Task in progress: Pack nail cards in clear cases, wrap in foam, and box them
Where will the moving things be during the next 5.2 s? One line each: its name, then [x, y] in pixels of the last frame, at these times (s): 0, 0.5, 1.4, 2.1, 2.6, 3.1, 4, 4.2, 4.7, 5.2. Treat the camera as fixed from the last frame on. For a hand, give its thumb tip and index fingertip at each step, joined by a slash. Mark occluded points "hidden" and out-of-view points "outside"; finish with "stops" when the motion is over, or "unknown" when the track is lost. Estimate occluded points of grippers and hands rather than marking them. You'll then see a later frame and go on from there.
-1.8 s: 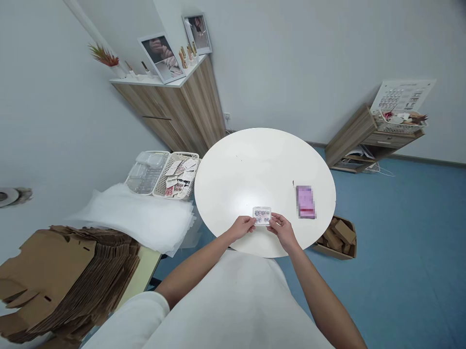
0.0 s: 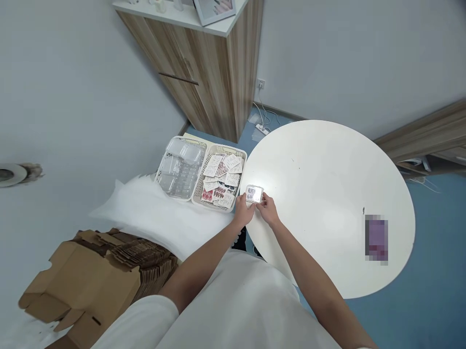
white foam wrapping sheet: hidden hidden hidden [188, 222] [189, 223] [205, 231] [286, 229] [305, 233] [308, 229] [310, 227]
left hand: [253, 204]/[246, 193] [253, 206]/[247, 193] [217, 249]/[210, 237] [203, 246]/[195, 233] [198, 240]/[195, 232] unknown
right hand: [258, 205]/[259, 195] [257, 205]/[260, 195] [231, 249]/[226, 238] [200, 242]/[194, 232] [198, 244]/[191, 236] [200, 234]/[207, 219] [320, 246]/[321, 238] [338, 251]/[342, 246] [335, 256]/[340, 243] [320, 266]/[321, 252]

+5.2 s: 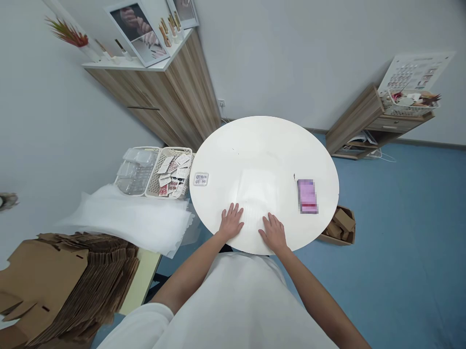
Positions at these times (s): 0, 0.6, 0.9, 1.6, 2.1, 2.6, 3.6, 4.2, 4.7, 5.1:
clear plastic case with nail card: [201, 179] [201, 179] [201, 179] [208, 181] [242, 198] [257, 220] stops
left hand: [242, 223]/[244, 210] [238, 223]/[240, 208] [210, 200]/[204, 188] [202, 196]/[200, 183] [235, 204]/[233, 198] [250, 226]/[250, 219] [247, 237]/[252, 223] [247, 227]/[252, 222] stops
right hand: [262, 230]/[263, 218] [259, 225]/[260, 217] [228, 206]/[229, 198] [209, 194]/[211, 183] [247, 204]/[250, 204] [265, 225]/[266, 223] [260, 232]/[257, 226] [258, 235]/[257, 224] [263, 231]/[258, 223] [263, 232]/[259, 223]

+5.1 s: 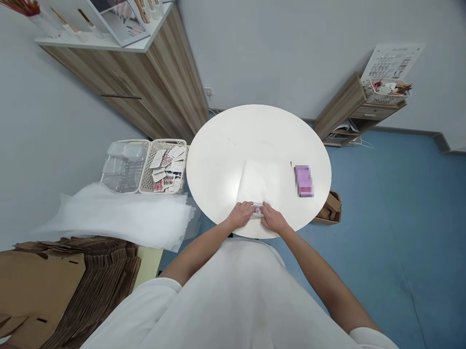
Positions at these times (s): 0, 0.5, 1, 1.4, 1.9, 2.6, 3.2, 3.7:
white foam wrapping sheet: [258, 189] [259, 191] [255, 192] [255, 195] [256, 195] [254, 200] [252, 198] [259, 199]
left hand: [250, 217]/[257, 209] [250, 216]/[255, 212] [251, 211]/[254, 209] [240, 204]/[240, 204] [250, 209]/[254, 202] [251, 220]/[252, 211] [240, 201]/[238, 200] [244, 205]/[248, 199]
right hand: [266, 218]/[260, 210] [265, 221]/[262, 215] [267, 209]/[263, 206] [264, 201]/[261, 201] [268, 203]/[264, 201] [259, 221]/[258, 214] [262, 200]/[261, 197] [279, 206]/[280, 198]

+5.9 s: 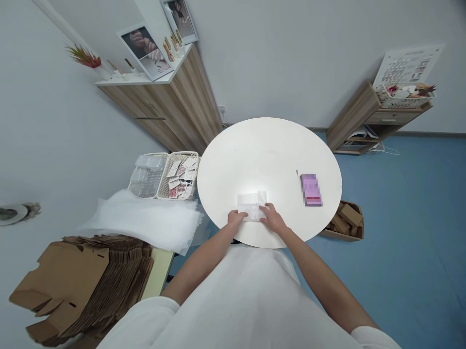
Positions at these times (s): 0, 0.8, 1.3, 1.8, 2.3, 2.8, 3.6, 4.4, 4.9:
white foam wrapping sheet: [252, 207] [258, 204] [258, 204] [257, 213] [257, 211] [256, 208] [251, 205] [210, 177] [209, 176]
right hand: [263, 220]/[260, 208] [261, 215]/[261, 208] [262, 220]/[261, 207] [261, 231]/[258, 219] [260, 213]/[262, 219] [264, 214]/[263, 209] [257, 210]/[258, 205] [215, 183]/[216, 179] [213, 185]/[215, 178]

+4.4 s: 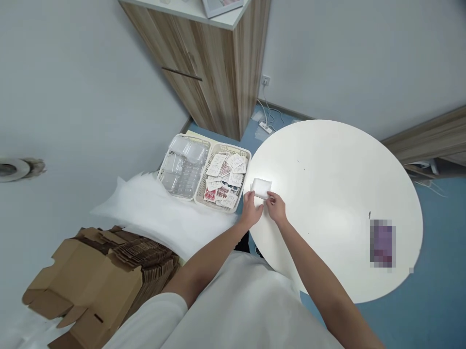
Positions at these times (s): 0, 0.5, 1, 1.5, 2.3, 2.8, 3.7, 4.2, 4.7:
brown cardboard mailer box blank: [86, 286] [86, 286] [86, 286] [86, 286] [88, 289] [68, 303] [174, 252] [317, 261] [325, 243]
left hand: [262, 206]/[256, 191] [260, 207]/[253, 191] [260, 221]/[256, 208] [220, 278]/[219, 264] [124, 314]/[127, 303] [106, 337]/[117, 316] [148, 282]/[151, 271] [277, 263]/[276, 256] [300, 247]/[299, 241]
right hand: [269, 201]/[268, 193] [266, 203]/[267, 192] [274, 218]/[275, 208] [224, 254]/[221, 243] [124, 273]/[124, 268] [89, 305]/[88, 286] [226, 288]/[230, 257] [363, 291]/[352, 272] [352, 274]/[345, 259]

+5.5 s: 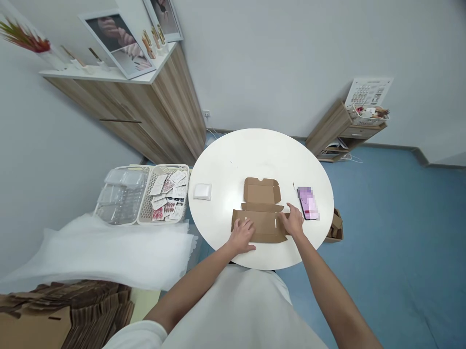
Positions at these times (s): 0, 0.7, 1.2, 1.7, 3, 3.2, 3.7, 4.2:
left hand: [256, 249]/[257, 232] [255, 237]/[260, 212] [255, 237]/[260, 211] [248, 235]/[231, 214] [237, 224]/[237, 222] [242, 223]/[236, 215] [253, 236]/[245, 207] [257, 237]/[247, 208]
right hand: [284, 214]/[287, 205] [279, 204]/[274, 198] [273, 216]/[277, 201] [268, 234]/[265, 209] [261, 241]/[258, 213] [263, 238]/[259, 211] [266, 231]/[272, 208] [282, 224]/[280, 218]

